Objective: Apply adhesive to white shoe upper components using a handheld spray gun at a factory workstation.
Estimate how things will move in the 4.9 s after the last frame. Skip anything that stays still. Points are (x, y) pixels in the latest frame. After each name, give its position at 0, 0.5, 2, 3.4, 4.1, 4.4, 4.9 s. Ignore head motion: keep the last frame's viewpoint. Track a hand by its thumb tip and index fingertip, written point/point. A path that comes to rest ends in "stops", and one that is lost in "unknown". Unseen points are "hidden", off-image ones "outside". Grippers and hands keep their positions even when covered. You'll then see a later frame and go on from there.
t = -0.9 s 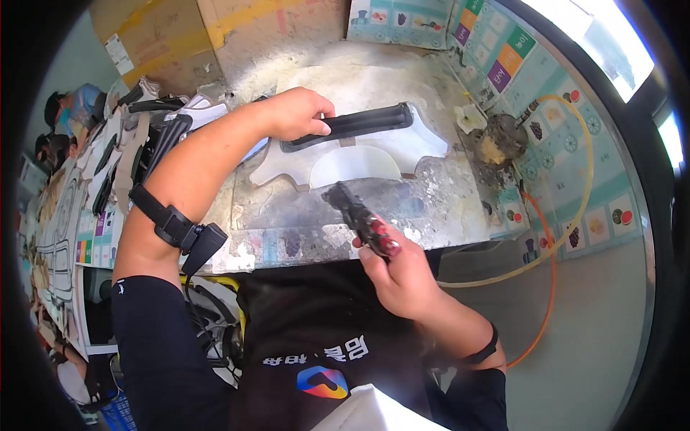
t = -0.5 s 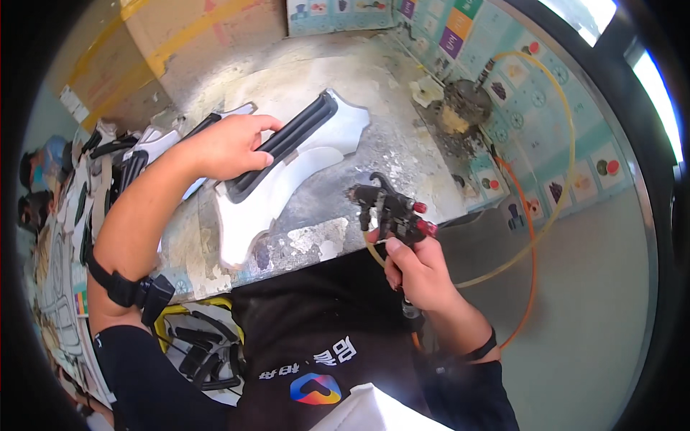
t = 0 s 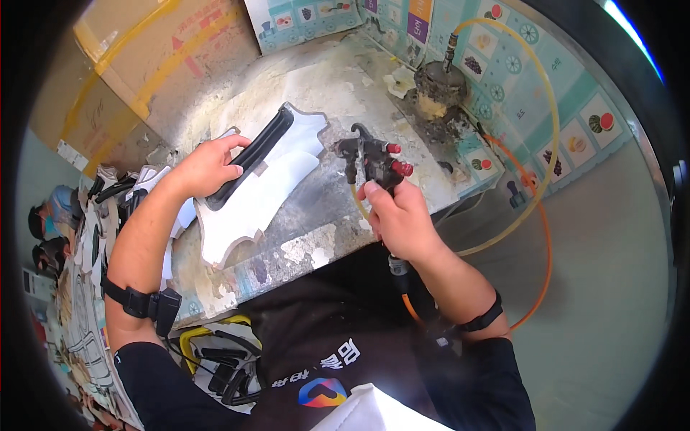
black spray gun with red knobs: (373, 162) (356, 159) (356, 177) (449, 133) (359, 112) (306, 186) (260, 197)
white shoe upper with black collar: (262, 178) (260, 178) (154, 239) stops
white shoe upper with black collar: (205, 163) (205, 163) (205, 163) (321, 183) (294, 186) (275, 201) (257, 209)
left hand: (236, 173)/(249, 149) (237, 173)/(247, 149) (100, 316)/(99, 311) (309, 201)/(308, 158) (326, 245)/(313, 188) (278, 295)/(254, 241) (167, 286)/(169, 281)
right hand: (366, 186)/(360, 201) (357, 176)/(350, 193) (376, 191)/(363, 164) (447, 160)/(444, 142) (370, 151)/(355, 142) (326, 220)/(311, 210) (272, 221)/(288, 219)

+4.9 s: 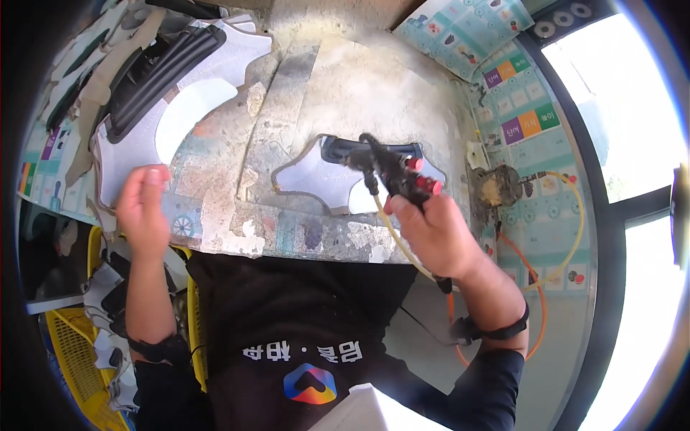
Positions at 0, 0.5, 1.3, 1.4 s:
black spray gun with red knobs: (392, 175) (370, 197) (407, 194) (410, 194)
left hand: (156, 171)/(160, 166) (135, 182)/(142, 183) (140, 178)/(148, 180) (140, 179)/(147, 181)
right hand: (397, 207)/(400, 213) (377, 233)/(383, 251) (412, 221)/(401, 240) (415, 221)/(404, 239)

